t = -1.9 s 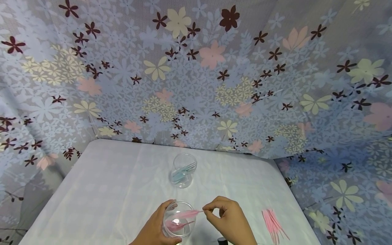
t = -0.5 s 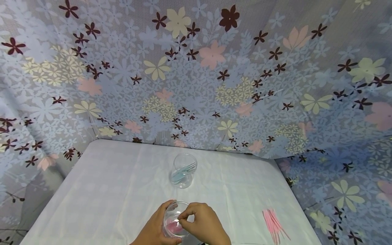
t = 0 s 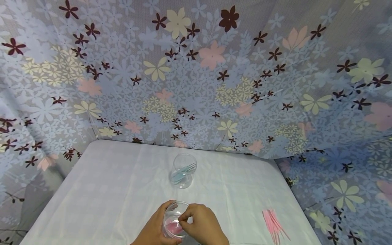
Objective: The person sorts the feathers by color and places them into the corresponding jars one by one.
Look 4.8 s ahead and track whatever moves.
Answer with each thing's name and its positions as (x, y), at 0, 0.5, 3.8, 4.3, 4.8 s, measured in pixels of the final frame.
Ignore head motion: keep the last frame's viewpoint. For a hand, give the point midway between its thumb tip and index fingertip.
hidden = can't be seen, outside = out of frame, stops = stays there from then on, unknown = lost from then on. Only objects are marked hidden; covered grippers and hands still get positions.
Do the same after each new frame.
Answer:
pink feather: hidden hidden (276, 220) (280, 212) (283, 205)

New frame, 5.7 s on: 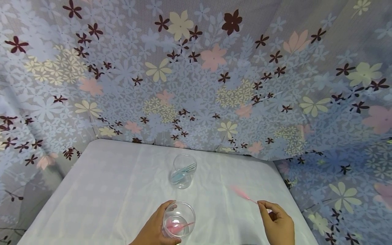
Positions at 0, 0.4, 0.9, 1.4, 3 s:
pink feather: (243, 195) (215, 202) (198, 209) (185, 215) (175, 223)
right hand: (262, 202) (238, 204) (219, 207) (204, 212) (189, 221)

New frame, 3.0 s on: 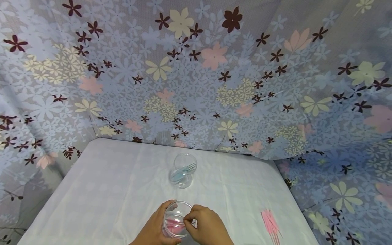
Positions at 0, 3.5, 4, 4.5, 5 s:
pink feather: hidden (269, 223) (274, 217) (278, 213) (253, 197)

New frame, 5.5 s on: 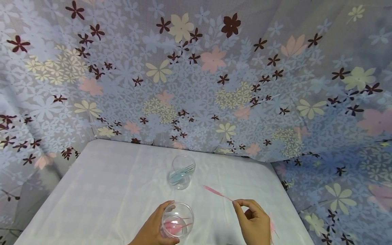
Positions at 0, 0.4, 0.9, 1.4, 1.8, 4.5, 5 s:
pink feather: (216, 193) (192, 208) (181, 220) (174, 223) (172, 223) (176, 221) (176, 221)
right hand: (238, 201) (217, 209) (204, 216) (190, 222) (185, 223) unknown

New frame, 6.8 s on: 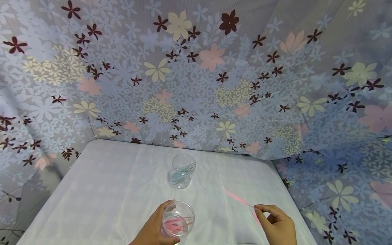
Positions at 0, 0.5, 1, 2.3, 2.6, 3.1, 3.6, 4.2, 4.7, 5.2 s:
pink feather: (238, 199) (215, 205) (186, 217) (173, 223) (173, 223) (173, 223) hidden hidden hidden hidden
right hand: (259, 207) (235, 208) (210, 214) (186, 220) (184, 221) (185, 219) (242, 199) (282, 226) unknown

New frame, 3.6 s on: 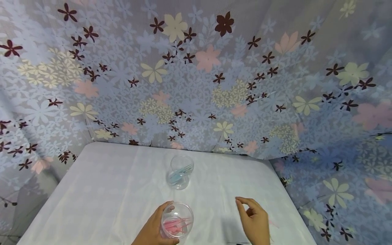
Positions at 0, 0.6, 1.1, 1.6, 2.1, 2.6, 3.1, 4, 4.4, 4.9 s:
pink feather: (264, 217) (264, 217) (266, 216) (268, 215) (273, 211) (268, 207) (262, 197) (198, 204) (183, 216) (173, 221)
right hand: (240, 198) (281, 224) unknown

